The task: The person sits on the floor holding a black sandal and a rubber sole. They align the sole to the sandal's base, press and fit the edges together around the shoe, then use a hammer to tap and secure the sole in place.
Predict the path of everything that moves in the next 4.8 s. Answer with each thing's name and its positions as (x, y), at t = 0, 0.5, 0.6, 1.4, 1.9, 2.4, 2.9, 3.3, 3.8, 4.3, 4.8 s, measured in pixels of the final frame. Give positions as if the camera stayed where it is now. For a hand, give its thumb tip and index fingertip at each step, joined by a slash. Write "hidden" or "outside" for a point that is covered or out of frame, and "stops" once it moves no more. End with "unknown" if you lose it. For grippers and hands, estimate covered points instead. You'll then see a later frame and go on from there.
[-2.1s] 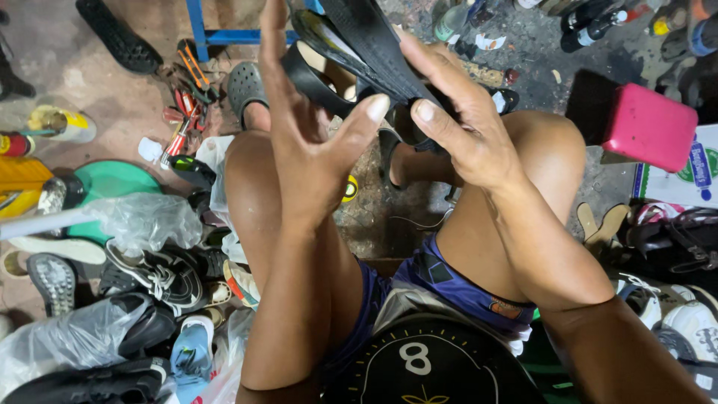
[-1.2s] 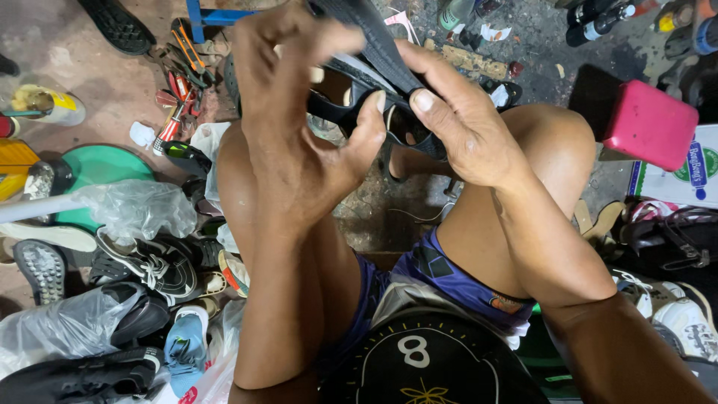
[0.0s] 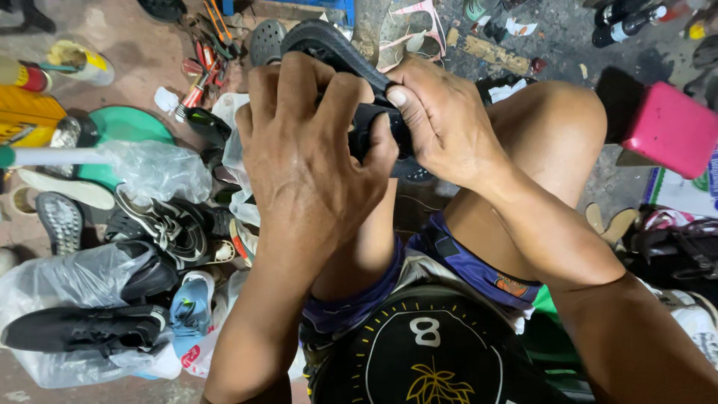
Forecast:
black sandal with rubber sole: (365, 112) (356, 109) (353, 109) (360, 123) (360, 119) (356, 119) (345, 128) (369, 137) (397, 122) (401, 129) (390, 134)
left hand: (384, 129)/(361, 93) (366, 109)/(336, 94) (366, 104)/(336, 92) (344, 111)/(319, 95) (332, 101)/(310, 85) (330, 104)/(311, 92) (303, 105)/(293, 84) (345, 117)/(320, 90) (399, 110)/(372, 88) (388, 86)/(344, 45) (349, 87)/(299, 35)
right hand: (392, 91)/(392, 86) (382, 92)/(384, 88) (380, 93)/(382, 87) (371, 113)/(362, 92) (379, 114)/(368, 91) (375, 117)/(367, 90) (376, 111)/(366, 90) (384, 108)/(376, 93) (422, 92)/(416, 52) (420, 78)/(410, 55) (405, 113)/(403, 48)

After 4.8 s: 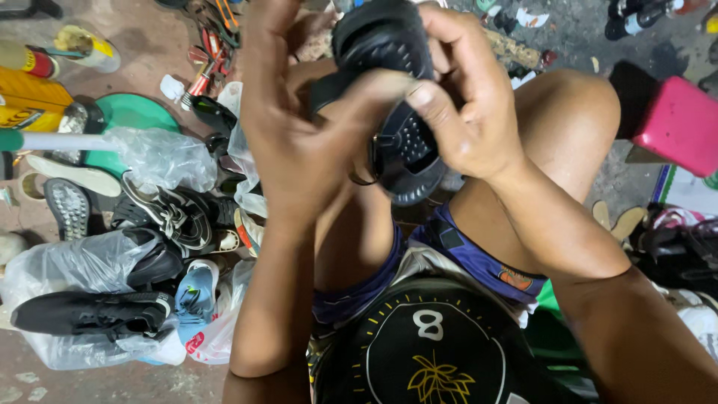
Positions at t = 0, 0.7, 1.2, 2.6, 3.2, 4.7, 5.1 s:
black sandal with rubber sole: (398, 112) (414, 153) (429, 170) (422, 178) (420, 175) (438, 176) (443, 181)
left hand: (358, 60)/(308, 5) (394, 111)/(408, 71) (405, 161)/(417, 118) (396, 166)/(411, 123) (395, 160)/(406, 125) (428, 140)/(438, 101) (432, 142)/(438, 107)
right hand: (414, 91)/(413, 24) (443, 104)/(436, 79) (449, 144)/(456, 138) (427, 152)/(443, 152) (426, 143)/(440, 139) (460, 167)/(467, 163) (454, 171)/(468, 170)

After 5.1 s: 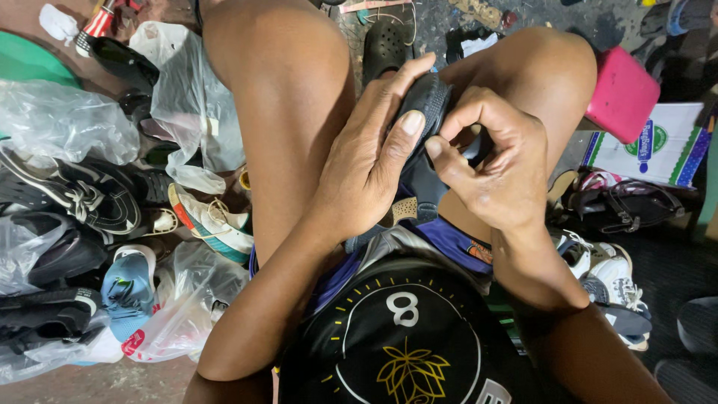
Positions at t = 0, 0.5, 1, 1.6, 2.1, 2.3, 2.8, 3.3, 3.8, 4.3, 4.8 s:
black sandal with rubber sole: (422, 159) (420, 164) (462, 151) (457, 152) (461, 151) (462, 149) (457, 148) (462, 150) (481, 142) (467, 155) (468, 148)
left hand: (414, 114)/(421, 69) (409, 122)/(416, 83) (493, 104)/(484, 87) (451, 139)/(481, 86) (448, 140)/(477, 80) (465, 136)/(491, 77) (465, 121)/(490, 78) (463, 136)/(484, 67) (477, 137)/(501, 70) (458, 148)/(484, 87) (459, 151)/(471, 82)
right hand: (431, 146)/(449, 146) (451, 140)/(467, 120) (501, 134)/(514, 121) (479, 138)/(488, 129) (484, 132)/(498, 129) (484, 131)/(498, 127) (470, 146)/(492, 131) (470, 126)/(498, 119) (513, 123)/(540, 109) (499, 130)/(517, 117) (502, 131)/(511, 124)

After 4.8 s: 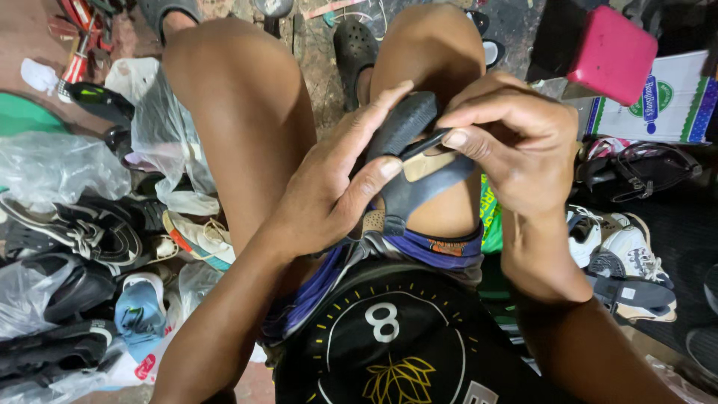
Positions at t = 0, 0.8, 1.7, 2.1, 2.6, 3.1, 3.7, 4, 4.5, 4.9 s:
black sandal with rubber sole: (406, 157) (391, 181) (371, 189) (371, 188) (370, 190) (345, 192) (380, 184) (402, 203) (395, 231) (379, 227)
left hand: (393, 163)/(395, 90) (383, 176)/(378, 111) (360, 172)/(346, 118) (358, 177)/(341, 119) (356, 178)/(343, 126) (320, 177)/(331, 127) (310, 122)/(372, 95) (364, 157)/(396, 123) (368, 225)/(367, 198) (364, 237)/(363, 213)
right hand: (442, 133)/(449, 125) (415, 138)/(433, 136) (374, 148)/(388, 140) (382, 155)/(383, 143) (386, 154)/(393, 142) (391, 157)/(392, 138) (426, 196)/(383, 140) (425, 218)/(393, 172) (410, 213)/(376, 198) (391, 206)/(369, 193)

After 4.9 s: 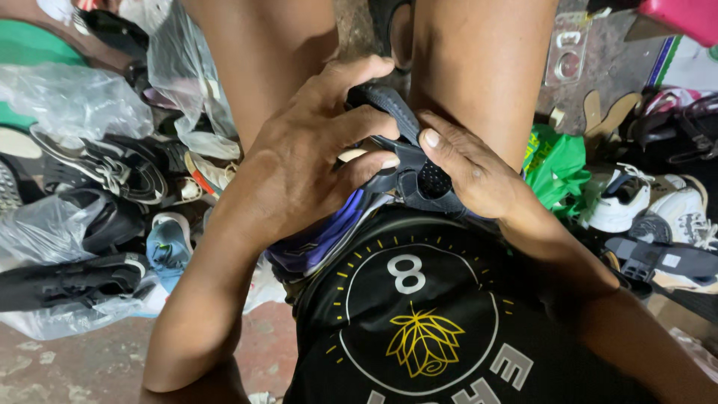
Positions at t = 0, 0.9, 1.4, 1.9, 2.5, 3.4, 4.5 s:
black sandal with rubber sole: (409, 155) (389, 154) (390, 164) (391, 157) (387, 167) (383, 168) (406, 137)
left hand: (394, 157)/(394, 128) (379, 153)/(367, 137) (376, 143)/(366, 134) (374, 145)/(362, 123) (363, 157)/(356, 143) (364, 151)/(355, 136) (436, 136)/(400, 3)
right hand: (424, 134)/(398, 124) (403, 136)/(378, 74) (400, 138)/(378, 91) (398, 138)/(373, 97) (403, 175)/(379, 126) (390, 145)/(378, 114) (419, 132)/(423, 106)

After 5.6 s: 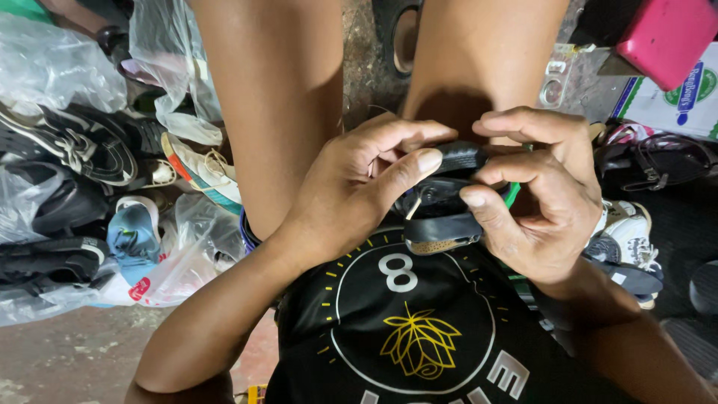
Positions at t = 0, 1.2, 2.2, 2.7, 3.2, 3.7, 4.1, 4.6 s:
black sandal with rubber sole: (443, 193) (446, 191) (438, 190) (435, 190) (433, 186) (426, 170) (419, 169) (426, 176)
left hand: (432, 164)/(446, 134) (441, 174)/(447, 125) (442, 169)/(446, 126) (440, 164)/(443, 129) (434, 165)/(433, 123) (438, 163)/(431, 119) (431, 154)/(424, 119) (431, 149)/(420, 120)
right hand: (458, 185)/(481, 171) (453, 167)/(476, 157) (452, 172)/(476, 152) (450, 176)/(465, 141) (451, 180)/(450, 137) (442, 163)/(455, 110) (437, 154)/(448, 112) (444, 171)/(443, 114)

